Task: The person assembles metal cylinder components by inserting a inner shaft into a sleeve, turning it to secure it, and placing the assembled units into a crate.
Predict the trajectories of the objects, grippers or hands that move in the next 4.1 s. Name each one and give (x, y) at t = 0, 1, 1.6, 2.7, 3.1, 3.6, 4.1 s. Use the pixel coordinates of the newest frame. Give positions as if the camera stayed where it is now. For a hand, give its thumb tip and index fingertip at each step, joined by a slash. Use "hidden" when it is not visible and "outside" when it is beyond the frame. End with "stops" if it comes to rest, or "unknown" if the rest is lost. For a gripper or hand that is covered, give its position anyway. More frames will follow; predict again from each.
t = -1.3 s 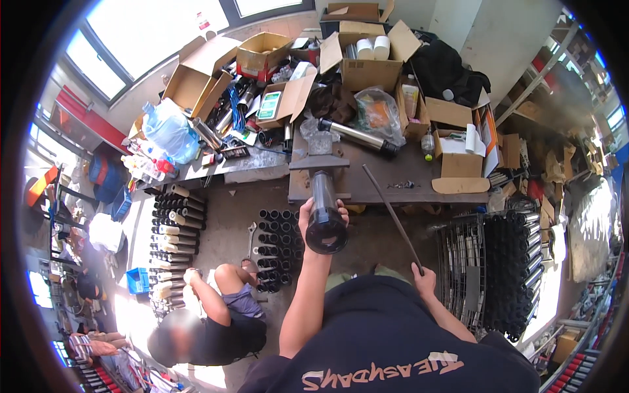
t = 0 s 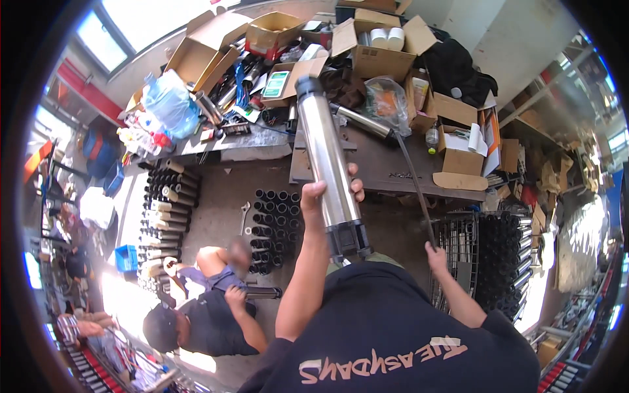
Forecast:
steel cylinder with black end caps: (328, 169) (316, 169) (319, 169) (296, 155) (394, 190) (484, 290) (466, 306)
long metal rod: (417, 192) (407, 188) (411, 190) (372, 163) (407, 178) hidden hidden
left hand: (319, 185)/(347, 160) (290, 164)/(335, 154) (288, 166)/(333, 160) (286, 161)/(297, 158) (394, 200)/(392, 185) (468, 207)/(462, 210) (480, 221)/(471, 220)
right hand: (427, 243)/(428, 255) (400, 221)/(399, 221) (403, 236)/(403, 233) (388, 197)/(398, 191) (388, 221)/(373, 217) (490, 285)/(486, 284) (475, 308)/(469, 305)

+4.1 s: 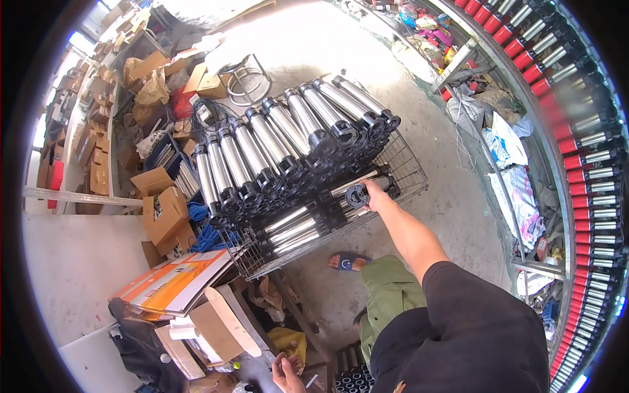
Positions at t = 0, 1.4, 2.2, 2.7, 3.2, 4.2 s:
long metal rod: hidden hidden (285, 357) (298, 379) outside outside
steel cylinder with black end caps: hidden (387, 356) outside outside outside outside
left hand: (282, 359)/(284, 354) (390, 352)/(395, 357) outside outside outside outside
right hand: (360, 178)/(358, 186) (298, 354)/(295, 348) (305, 334)/(309, 327) (327, 350)/(332, 338) (329, 384)/(333, 376) outside

